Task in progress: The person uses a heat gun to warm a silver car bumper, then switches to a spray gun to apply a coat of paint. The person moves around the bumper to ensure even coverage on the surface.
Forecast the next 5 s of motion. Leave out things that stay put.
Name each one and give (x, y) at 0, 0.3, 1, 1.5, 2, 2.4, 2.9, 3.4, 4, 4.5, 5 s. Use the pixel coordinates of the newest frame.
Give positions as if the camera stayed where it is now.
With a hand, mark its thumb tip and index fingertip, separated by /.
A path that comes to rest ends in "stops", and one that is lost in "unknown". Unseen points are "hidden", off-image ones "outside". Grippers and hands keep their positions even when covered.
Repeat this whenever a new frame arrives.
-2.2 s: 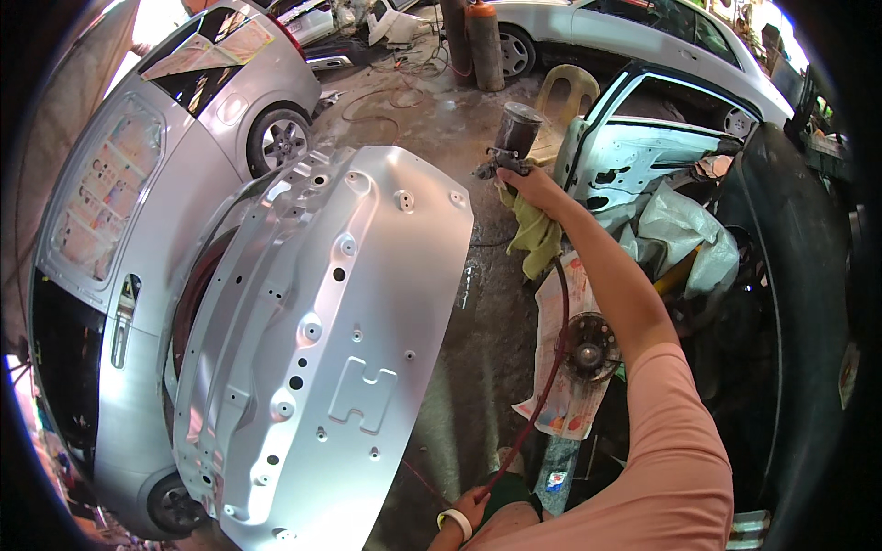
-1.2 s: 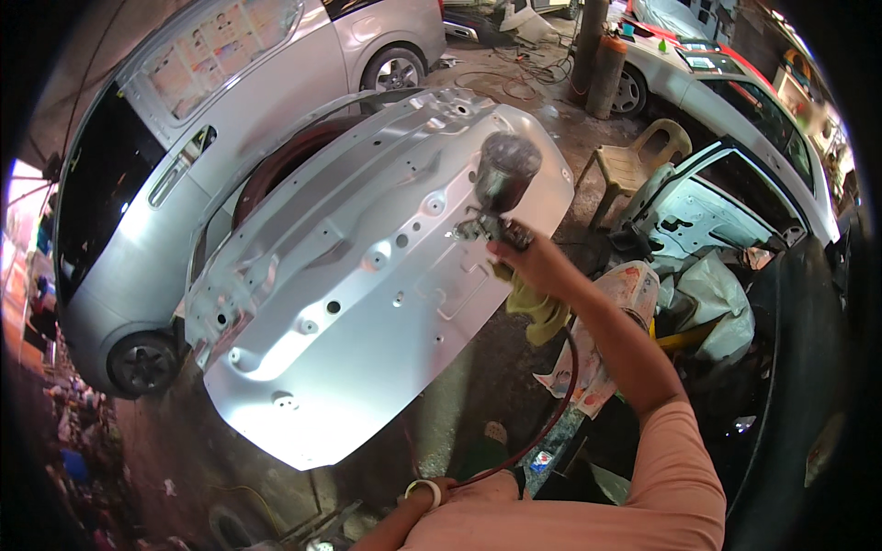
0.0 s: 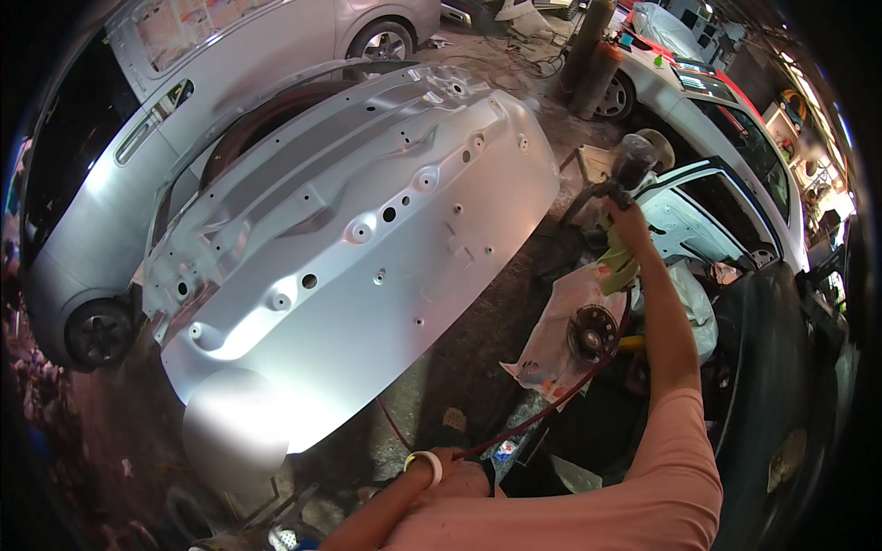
metal spray gun with paint cup: (622, 179) (544, 266) (281, 548) (311, 550) (413, 474) (546, 364) (536, 305) (583, 215) (563, 202) (212, 395) hidden
yellow-green cloth: (616, 262) (549, 372) outside outside (374, 538) (473, 463) (483, 406) (563, 295) (549, 302) (252, 496) (92, 497)
red air hose: (542, 413) (479, 491) (377, 549) outside (368, 527) (389, 507) (406, 461) (466, 413) (433, 436) (295, 490) (178, 510)
left hand: (459, 462)/(460, 454) (399, 498)/(405, 489) (365, 522)/(364, 515) (360, 530)/(357, 522) (328, 522)/(328, 522) (330, 515)/(333, 515) (352, 489)/(354, 488) (394, 481)/(392, 481) (398, 473)/(395, 466) (327, 499)/(329, 497) (228, 512)/(240, 505)
right hand: (599, 199)/(604, 199) (525, 308)/(530, 294) outside outside (385, 518)/(383, 488) (516, 406)/(515, 385) (516, 349)/(510, 328) (575, 246)/(567, 237) (563, 242)/(541, 244) (228, 482)/(241, 430) unknown

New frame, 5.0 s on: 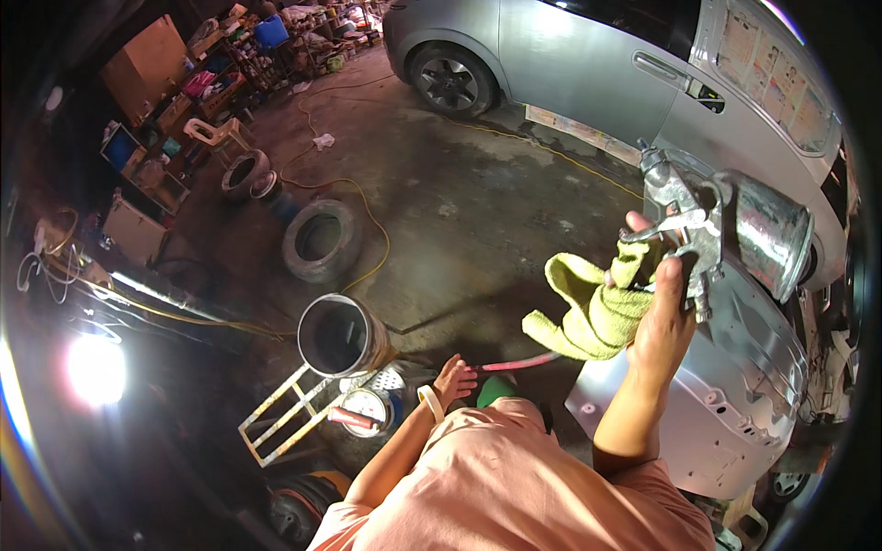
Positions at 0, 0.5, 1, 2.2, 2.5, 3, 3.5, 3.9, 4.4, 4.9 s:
metal spray gun with paint cup: (717, 227) (599, 107) (646, 96) (706, 132) (747, 154) (782, 169) (816, 220) (801, 194) (785, 198) (787, 217)
yellow-green cloth: (590, 309) (541, 142) (617, 122) (698, 117) (727, 136) (758, 160) (801, 209) (795, 203) stops
red air hose: (517, 364) (503, 158) (531, 196) (667, 120) (704, 131) (742, 154) (781, 204) (778, 215) (791, 209) (796, 233)
left hand: (461, 361)/(460, 360) (461, 304)/(449, 278) (488, 207)/(480, 209) (671, 144)/(676, 151) (709, 162)/(712, 169) (755, 195)/(756, 199) (776, 229)/(773, 233) (771, 256)/(770, 260) (794, 262)/(791, 264) (794, 256)/(792, 259)
right hand: (671, 257)/(657, 226) (575, 133)/(569, 130) (624, 99)/(622, 100) (693, 113)/(703, 128) (739, 141)/(739, 156) (777, 164)/(774, 179) (813, 213)/(810, 226) (800, 200)/(797, 206) (791, 206)/(785, 204) (793, 217)/(786, 218)

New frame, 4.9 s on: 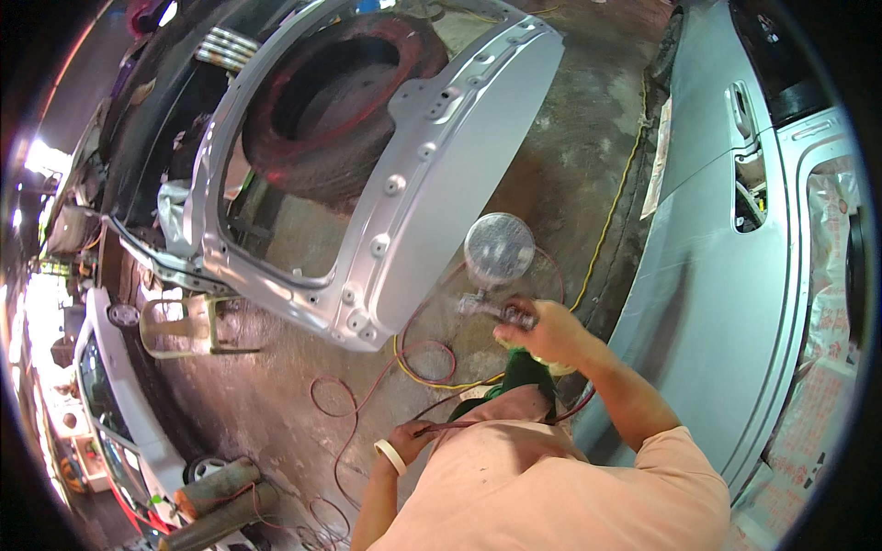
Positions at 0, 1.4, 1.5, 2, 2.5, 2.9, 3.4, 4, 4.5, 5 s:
metal spray gun with paint cup: (499, 284) (546, 52) (494, 124) (277, 531) (150, 465) (177, 372) (192, 371) (190, 361) (162, 343) (174, 322)
yellow-green cloth: (554, 365) (601, 154) (575, 220) (373, 538) (214, 459) (217, 400) (226, 389) (195, 366) (179, 353) (187, 332)
red air hose: (475, 423) (592, 319) (569, 368) (488, 516) (312, 481) (272, 430) (259, 436) (263, 536) (210, 491) (189, 441)
left hand: (436, 435)/(436, 429) (501, 390)/(505, 383) (478, 415)/(481, 407) (414, 490)/(417, 481) (388, 490)/(378, 482) (400, 498)/(400, 493) (328, 482)/(339, 482) (242, 472)/(246, 471) (235, 454)/(245, 457) (214, 446)/(224, 451)
right hand: (499, 331)/(506, 308) (549, 96)/(557, 85) (520, 153)/(539, 128) (367, 476)/(376, 449) (166, 428)/(170, 405) (196, 366)/(193, 340) (222, 365)/(225, 355) (221, 355)/(221, 344) (188, 343)/(187, 332) (195, 328)/(201, 321)

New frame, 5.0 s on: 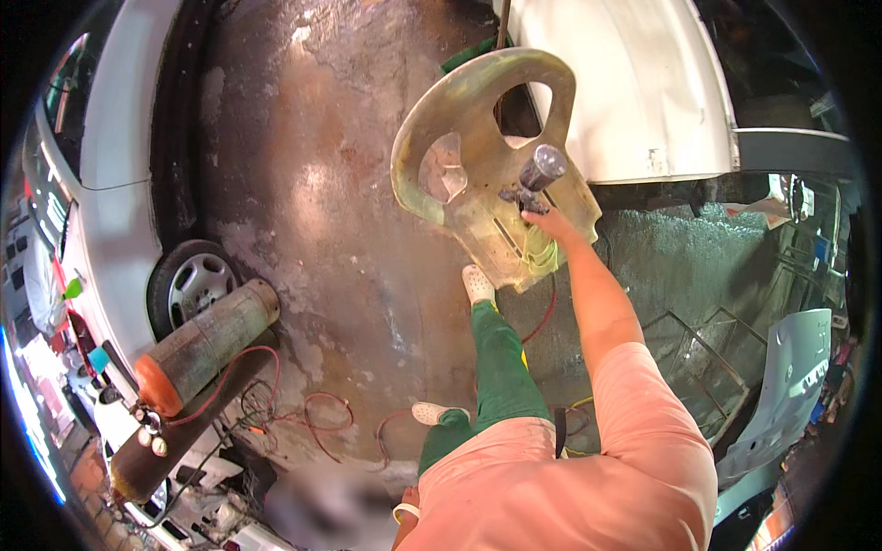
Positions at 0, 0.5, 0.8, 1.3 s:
metal spray gun with paint cup: (533, 185) (519, 190) (498, 198) hidden
yellow-green cloth: (539, 251) (526, 238) (516, 273) hidden
red air hose: (327, 417) (305, 433) (347, 419) (347, 419)
left hand: (418, 472)/(421, 471) (422, 469)/(428, 466) (418, 475)/(430, 465) (388, 490)/(404, 480)
right hand: (521, 215)/(528, 203) (531, 239)/(556, 217) (448, 339)/(455, 327) (349, 397)/(344, 391)

